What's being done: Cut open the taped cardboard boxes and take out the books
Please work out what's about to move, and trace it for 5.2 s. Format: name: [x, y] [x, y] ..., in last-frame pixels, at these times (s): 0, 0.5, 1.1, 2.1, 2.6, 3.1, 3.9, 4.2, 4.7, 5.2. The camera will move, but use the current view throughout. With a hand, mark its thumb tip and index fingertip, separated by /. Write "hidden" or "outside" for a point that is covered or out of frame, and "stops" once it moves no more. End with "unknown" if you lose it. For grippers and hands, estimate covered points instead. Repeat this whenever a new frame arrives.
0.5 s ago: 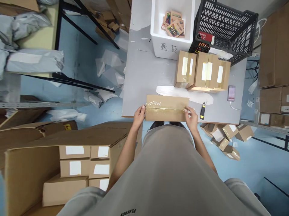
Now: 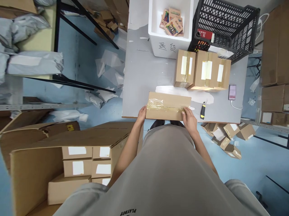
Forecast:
long taped cardboard box: [168, 107] [176, 107] [172, 106] [183, 112] [178, 110] [165, 108] [191, 111] [193, 110] [173, 106] [176, 105]
right hand: [183, 112]/[182, 108] [194, 111]/[194, 108] [190, 110]/[186, 102] [203, 113]/[203, 109] [194, 113]/[198, 104] [183, 108]/[180, 104] unknown

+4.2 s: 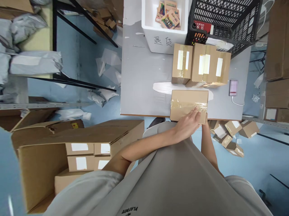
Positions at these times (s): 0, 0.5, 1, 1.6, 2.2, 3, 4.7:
long taped cardboard box: [189, 106] [169, 103] [172, 102] [153, 104] [178, 108] [169, 106] [169, 106]
row of three labelled cardboard boxes: [202, 65] [202, 65] [202, 65] [202, 65] [202, 65] [202, 65] [172, 61]
left hand: [200, 124]/[201, 113] [154, 102]/[149, 98] [154, 97]/[153, 96] [147, 100]/[142, 93] [156, 101]/[156, 101] [152, 92]/[144, 87] [150, 71]/[146, 64]

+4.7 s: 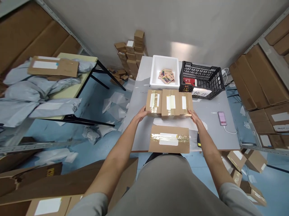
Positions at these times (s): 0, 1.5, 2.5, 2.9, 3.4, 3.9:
long taped cardboard box: [169, 139] [172, 138] [174, 138] [174, 137] [176, 138] [174, 139]
black and yellow utility knife: [199, 140] [186, 132] [162, 140] [161, 139] [173, 141] [193, 141]
left hand: [154, 111]/[151, 105] [158, 143]/[158, 133] [160, 146]/[160, 133] [160, 146]/[160, 133] [161, 145]/[161, 134] [165, 139]/[161, 133]
right hand: [187, 109]/[188, 108] [183, 132]/[185, 135] [160, 142]/[164, 139] [160, 140]/[162, 138] [171, 140]/[170, 141] [196, 141]/[193, 142]

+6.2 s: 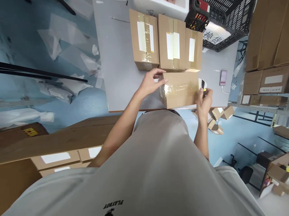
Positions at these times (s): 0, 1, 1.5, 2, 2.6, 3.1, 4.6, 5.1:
black and yellow utility knife: hidden [168, 92] [169, 107] [201, 99] [198, 94] [200, 91] [194, 99] [200, 94]
left hand: [168, 80]/[166, 73] [168, 82]/[168, 75] [168, 81]/[168, 74] [166, 79]/[165, 72] [192, 85]/[192, 81] [193, 86]/[188, 85] [194, 86]/[190, 86] [184, 88]/[178, 82]

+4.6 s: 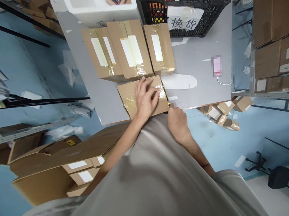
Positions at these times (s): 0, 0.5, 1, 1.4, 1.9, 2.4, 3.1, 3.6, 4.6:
long taped cardboard box: [143, 97] [135, 99] [124, 104] [145, 98] [143, 100] [143, 101] [143, 100] [148, 100] [148, 101]
black and yellow utility knife: [170, 105] [180, 96] [161, 96] [174, 97] [149, 100] [132, 105] [132, 102] [136, 102] [181, 97]
left hand: [160, 92]/[159, 91] [145, 98]/[140, 91] [90, 117]/[92, 102] [130, 109]/[119, 95] [126, 108]/[125, 97] [128, 110]/[128, 99] [126, 110]/[128, 99] [127, 109]/[128, 99] [136, 100]/[126, 91]
right hand: [169, 108]/[165, 106] [175, 95]/[176, 101] [157, 95]/[160, 101] [170, 98]/[172, 103] [145, 102]/[148, 100] [130, 108]/[136, 104] [130, 106]/[133, 103] [135, 105]/[137, 104] [181, 98]/[181, 97]

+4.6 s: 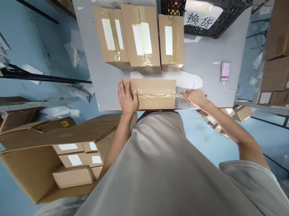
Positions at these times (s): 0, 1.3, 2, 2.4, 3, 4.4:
long taped cardboard box: [150, 94] [158, 90] [154, 90] [153, 90] stops
black and yellow utility knife: [184, 96] [183, 91] [143, 102] [137, 100] [137, 101] [138, 102]
left hand: [138, 91]/[130, 81] [139, 87]/[139, 79] [134, 80]/[134, 75] [137, 84]/[136, 78] [137, 85]/[137, 79] [134, 87]/[136, 79]
right hand: [184, 97]/[183, 96] [174, 89]/[179, 95] [139, 106]/[141, 103] [136, 104]/[136, 104] [135, 105]/[137, 104] [137, 107]/[139, 103]

